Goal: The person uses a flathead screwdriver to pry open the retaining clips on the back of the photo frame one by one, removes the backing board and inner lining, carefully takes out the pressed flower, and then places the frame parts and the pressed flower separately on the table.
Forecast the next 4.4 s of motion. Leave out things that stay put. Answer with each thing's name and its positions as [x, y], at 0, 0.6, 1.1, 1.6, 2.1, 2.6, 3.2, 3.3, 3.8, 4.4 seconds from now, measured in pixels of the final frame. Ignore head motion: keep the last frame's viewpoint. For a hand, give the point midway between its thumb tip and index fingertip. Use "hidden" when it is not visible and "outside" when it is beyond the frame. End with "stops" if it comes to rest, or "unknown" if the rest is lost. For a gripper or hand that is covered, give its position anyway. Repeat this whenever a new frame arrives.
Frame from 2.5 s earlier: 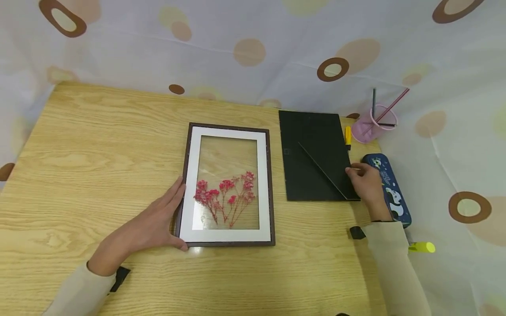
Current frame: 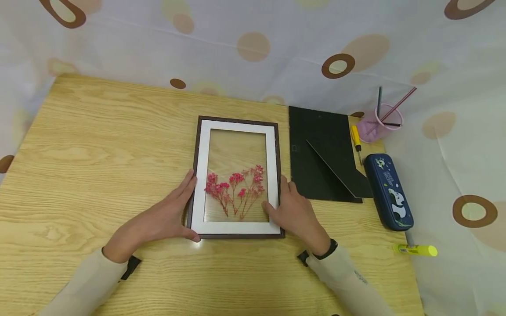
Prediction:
white rectangular mat liner: [236, 176] [241, 175] [244, 174] [244, 174] [244, 173] [244, 171] [245, 171] [244, 170] [241, 167] [203, 152]
right hand: [279, 187] [285, 185] [285, 192] [282, 196] [284, 198] [285, 198] [286, 195] [288, 194] [292, 189] [292, 190]

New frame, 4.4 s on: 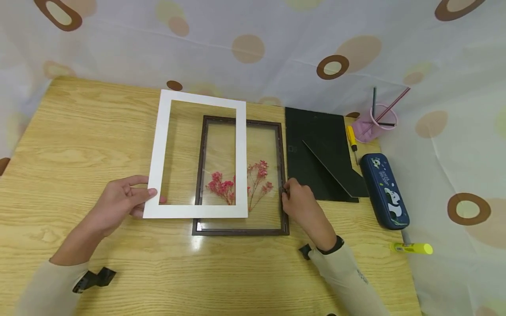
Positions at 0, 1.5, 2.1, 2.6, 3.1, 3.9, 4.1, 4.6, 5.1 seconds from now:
white rectangular mat liner: [200, 153] [107, 139] [91, 135] [88, 131] [83, 129] [82, 129] [82, 129] [82, 129] [78, 129]
left hand: [166, 185] [79, 170] [49, 158] [45, 156] [41, 154] [39, 157] [40, 156] [40, 157] [137, 166]

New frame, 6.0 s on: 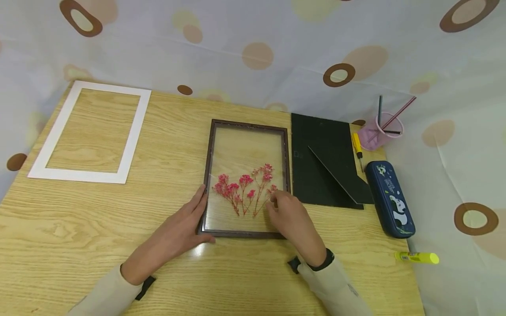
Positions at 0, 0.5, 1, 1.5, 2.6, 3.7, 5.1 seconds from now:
slender pink pressed flower sprig: [263, 184] [263, 183] [261, 182] [261, 180] [271, 178] [327, 215] [348, 230]
right hand: [274, 203] [265, 211] [269, 207] [272, 206] [284, 205] [335, 239] [357, 252]

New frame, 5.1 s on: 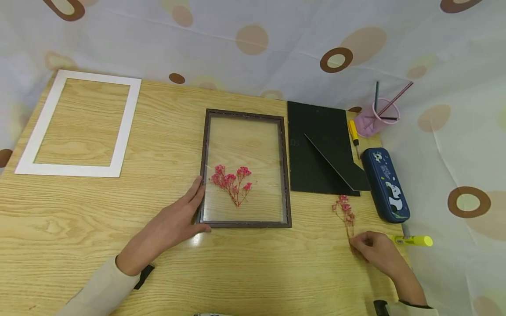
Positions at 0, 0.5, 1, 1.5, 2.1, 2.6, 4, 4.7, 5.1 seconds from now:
bushy bunch of pink pressed flowers: [232, 183] [232, 183] [232, 183] [232, 183] [232, 183] [232, 182] [235, 180] [244, 177] [264, 177]
right hand: [354, 238] [359, 223] [327, 199] [283, 200] [253, 205] [246, 204] [255, 201] [264, 200] [279, 200]

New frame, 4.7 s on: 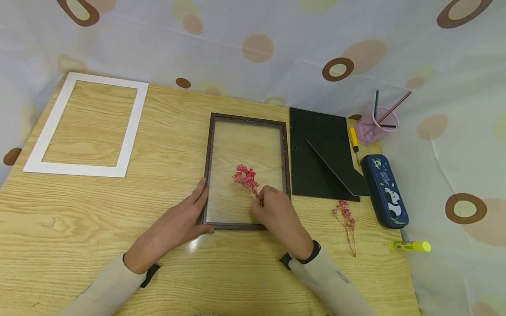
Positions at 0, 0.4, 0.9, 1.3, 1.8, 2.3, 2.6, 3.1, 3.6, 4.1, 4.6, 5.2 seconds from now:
bushy bunch of pink pressed flowers: [247, 179] [267, 180] [295, 183] [312, 189] [319, 207] [320, 214] [319, 216] [321, 215] [320, 216] [332, 212] stops
right hand: [266, 202] [281, 203] [304, 207] [318, 215] [325, 232] [327, 240] [325, 241] [327, 238] [328, 237] [316, 206] [293, 198] [292, 202]

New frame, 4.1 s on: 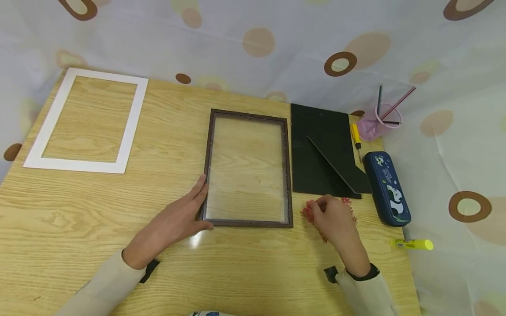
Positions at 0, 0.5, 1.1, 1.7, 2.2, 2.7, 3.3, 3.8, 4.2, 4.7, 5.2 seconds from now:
left hand: [218, 203] [217, 203] [218, 202] [214, 197] [208, 185] [209, 187] [207, 183] [207, 182] [205, 177] [210, 179] [210, 178]
right hand: [316, 204] [293, 195] [292, 200] [291, 199] [289, 199] stops

